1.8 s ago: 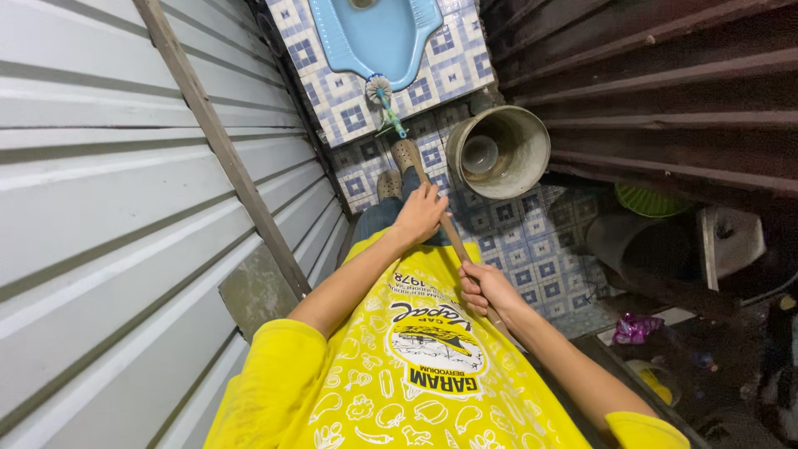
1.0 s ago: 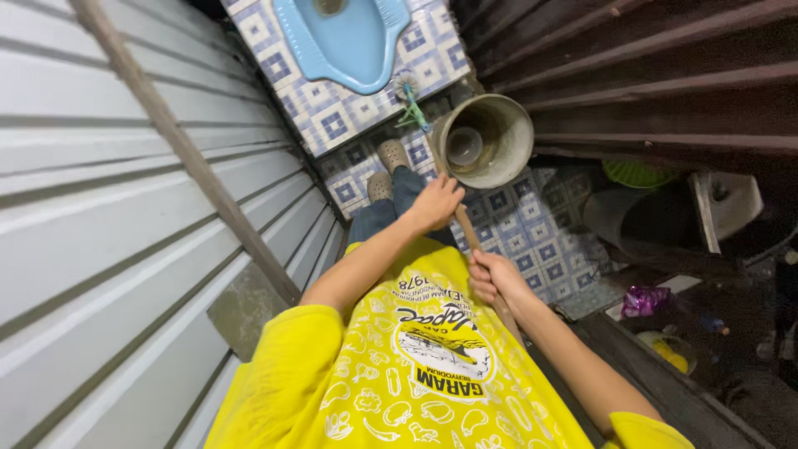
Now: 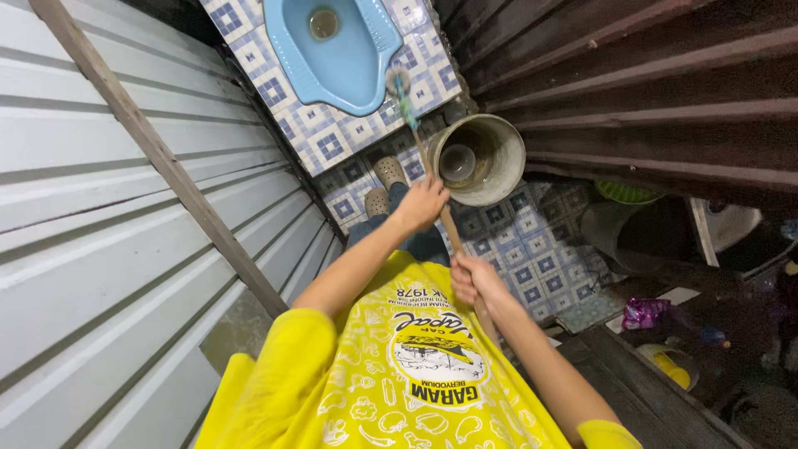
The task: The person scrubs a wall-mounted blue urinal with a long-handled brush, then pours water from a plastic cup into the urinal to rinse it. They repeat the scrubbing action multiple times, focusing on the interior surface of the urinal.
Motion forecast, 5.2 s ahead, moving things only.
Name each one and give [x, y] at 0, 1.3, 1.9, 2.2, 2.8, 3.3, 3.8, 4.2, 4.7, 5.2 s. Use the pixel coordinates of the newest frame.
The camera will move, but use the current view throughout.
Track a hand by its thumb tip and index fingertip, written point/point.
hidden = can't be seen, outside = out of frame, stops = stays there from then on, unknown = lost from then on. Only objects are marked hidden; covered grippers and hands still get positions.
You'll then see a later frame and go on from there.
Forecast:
long wooden-handled scrub brush: [445, 215] [430, 108] [430, 101] [403, 70] [355, 86] [417, 64] [361, 91] [353, 95] [372, 114] [376, 123]
left hand: [442, 209]/[443, 193] [435, 108]/[428, 95] [439, 110]/[430, 96] [398, 64]/[393, 48] [346, 76]/[339, 67] [414, 58]/[411, 40] [356, 84]/[348, 70] [353, 90]/[345, 81] [378, 113]/[367, 105] [379, 120]/[369, 110]
right hand: [459, 254]/[456, 266] [450, 138]/[452, 152] [455, 137]/[455, 151] [410, 86]/[412, 99] [370, 97]/[375, 110] [428, 85]/[429, 97] [377, 105]/[382, 117] [374, 110]/[383, 123] [403, 136]/[410, 149] [406, 145]/[414, 159]

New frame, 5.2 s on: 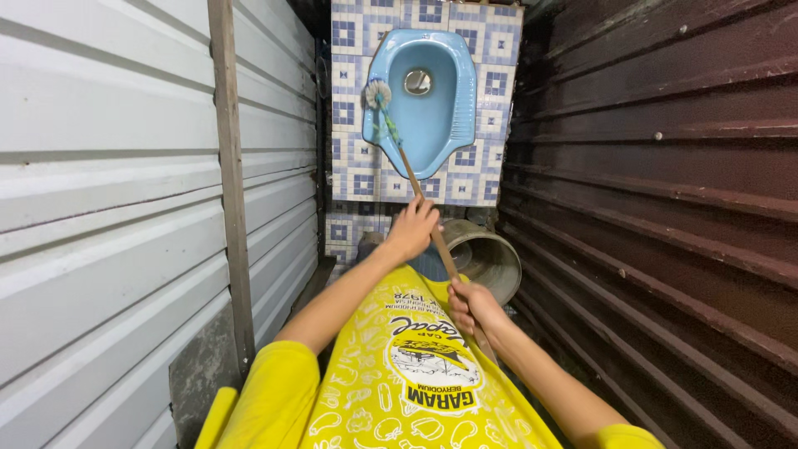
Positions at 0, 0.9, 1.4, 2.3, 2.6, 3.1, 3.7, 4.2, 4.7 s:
long wooden-handled scrub brush: [436, 236] [434, 202] [428, 223] [431, 199] [436, 219] [432, 237] [402, 222] [382, 184] [406, 228]
left hand: [437, 228]/[433, 214] [425, 193]/[431, 178] [428, 216]/[425, 206] [425, 183]/[424, 170] [434, 210]/[431, 198] [430, 229]/[430, 216] [394, 215]/[398, 200] [364, 159]/[373, 143] [404, 216]/[407, 203]
right hand: [454, 277]/[455, 293] [444, 239]/[446, 253] [444, 262]/[451, 277] [443, 229]/[446, 242] [450, 257]/[454, 269] [447, 281]/[452, 295] [417, 263]/[420, 276] [387, 201]/[389, 215] [414, 270]/[415, 283]

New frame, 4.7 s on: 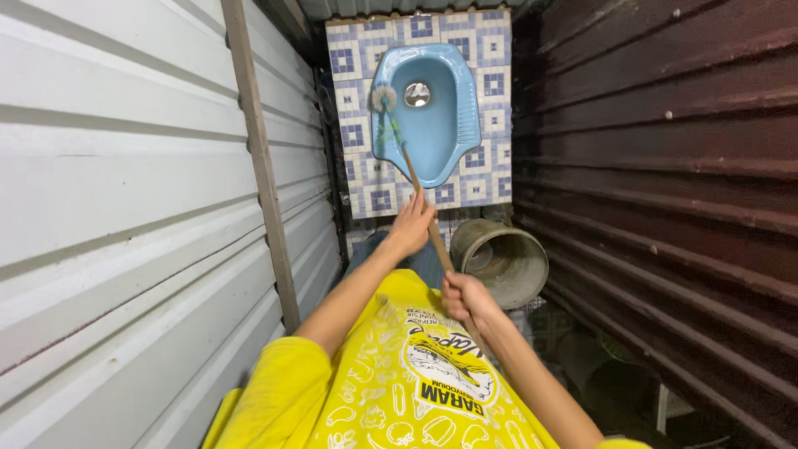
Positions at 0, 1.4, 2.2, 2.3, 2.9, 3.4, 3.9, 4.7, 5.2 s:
long wooden-handled scrub brush: [434, 233] [447, 343] [489, 321] [493, 326] [493, 310] [485, 295] [485, 305] [481, 289] [485, 301]
left hand: [431, 222]/[431, 210] [437, 331]/[445, 313] [480, 293]/[490, 285] [481, 299]/[492, 289] [486, 290]/[497, 278] [480, 278]/[489, 266] [479, 287]/[487, 277] [475, 271]/[486, 260] [478, 285]/[490, 275]
right hand: [448, 272]/[450, 285] [461, 395]/[463, 408] [494, 355]/[490, 365] [498, 369]/[492, 378] [494, 341]/[486, 347] [489, 327]/[479, 332] [487, 340]/[478, 345] [482, 319]/[475, 324] [487, 334]/[479, 340]

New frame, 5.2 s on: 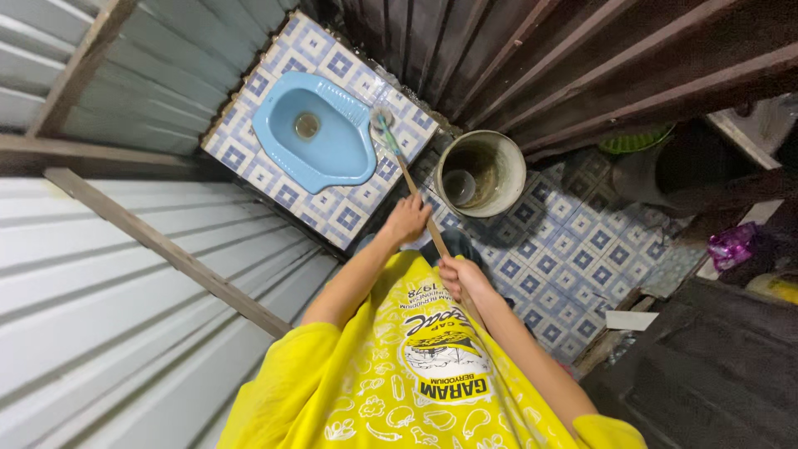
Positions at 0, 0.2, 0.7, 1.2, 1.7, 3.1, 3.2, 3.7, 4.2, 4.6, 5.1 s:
long wooden-handled scrub brush: [433, 229] [436, 230] [455, 279] [398, 304] [466, 283] [410, 280] [401, 278] [421, 278] [413, 276] [384, 248] [345, 217]
left hand: [424, 220]/[429, 205] [428, 220]/[430, 207] [450, 275]/[447, 254] [388, 295]/[381, 279] [461, 274]/[458, 256] [397, 268]/[392, 250] [383, 264]/[378, 247] [423, 266]/[412, 255] [413, 269]/[400, 252] [383, 234]/[374, 222] [343, 201]/[335, 194]
right hand: [445, 256]/[442, 266] [451, 256]/[448, 266] [480, 316]/[481, 329] [422, 326]/[428, 335] [495, 321]/[498, 333] [426, 305]/[431, 315] [413, 300]/[417, 311] [445, 308]/[448, 319] [439, 309]/[445, 319] [411, 279]/[410, 291] [363, 245]/[360, 259]

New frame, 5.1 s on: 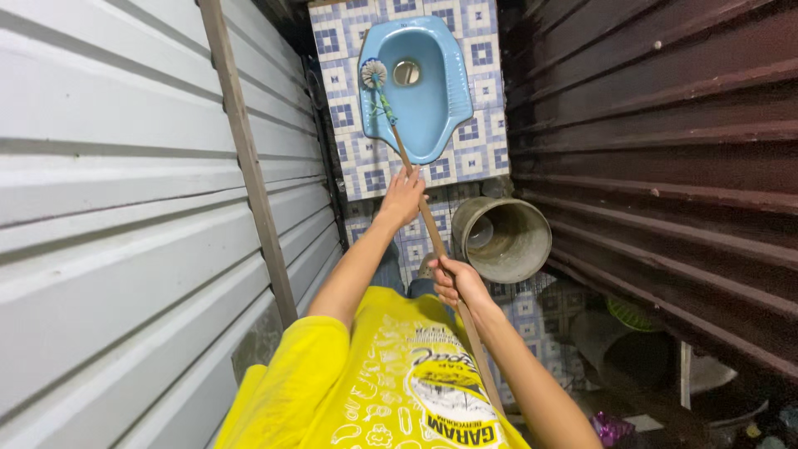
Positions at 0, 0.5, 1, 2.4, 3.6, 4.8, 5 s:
long wooden-handled scrub brush: [428, 218] [413, 202] [419, 226] [410, 197] [422, 147] [445, 288] [434, 269]
left hand: [423, 199]/[418, 187] [409, 183]/[408, 168] [419, 216]/[415, 206] [407, 189]/[405, 177] [420, 132]/[418, 122] [442, 275]/[437, 265] [419, 250]/[419, 237]
right hand: [444, 258]/[433, 268] [429, 238]/[419, 248] [435, 274]/[434, 288] [437, 239]/[427, 252] [442, 177]/[425, 187] [481, 330]/[467, 343] [456, 298]/[443, 311]

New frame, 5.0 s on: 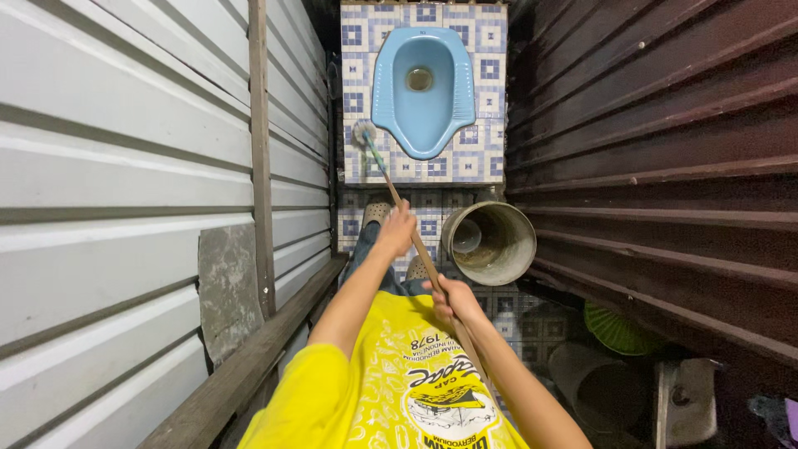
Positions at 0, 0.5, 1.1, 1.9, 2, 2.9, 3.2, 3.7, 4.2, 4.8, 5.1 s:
long wooden-handled scrub brush: [421, 249] [412, 228] [403, 191] [399, 163] [404, 184] [399, 206] [390, 172] [394, 172] [438, 128] [432, 122] [405, 137]
left hand: [411, 234]/[412, 222] [408, 223]/[409, 208] [400, 153]/[394, 154] [401, 126]/[400, 136] [405, 148]/[404, 156] [401, 172]/[401, 182] [392, 135]/[394, 147] [396, 141]/[396, 148] [442, 93]/[438, 105] [435, 90]/[431, 100] [403, 106]/[402, 115]
right hand: [439, 274]/[425, 286] [431, 262]/[420, 275] [411, 205]/[405, 217] [405, 175]/[398, 187] [409, 197]/[406, 213] [402, 220]/[399, 235] [395, 183]/[390, 195] [399, 186]/[395, 198] [444, 135]/[438, 146] [438, 130]/[432, 140] [414, 146]/[410, 158]

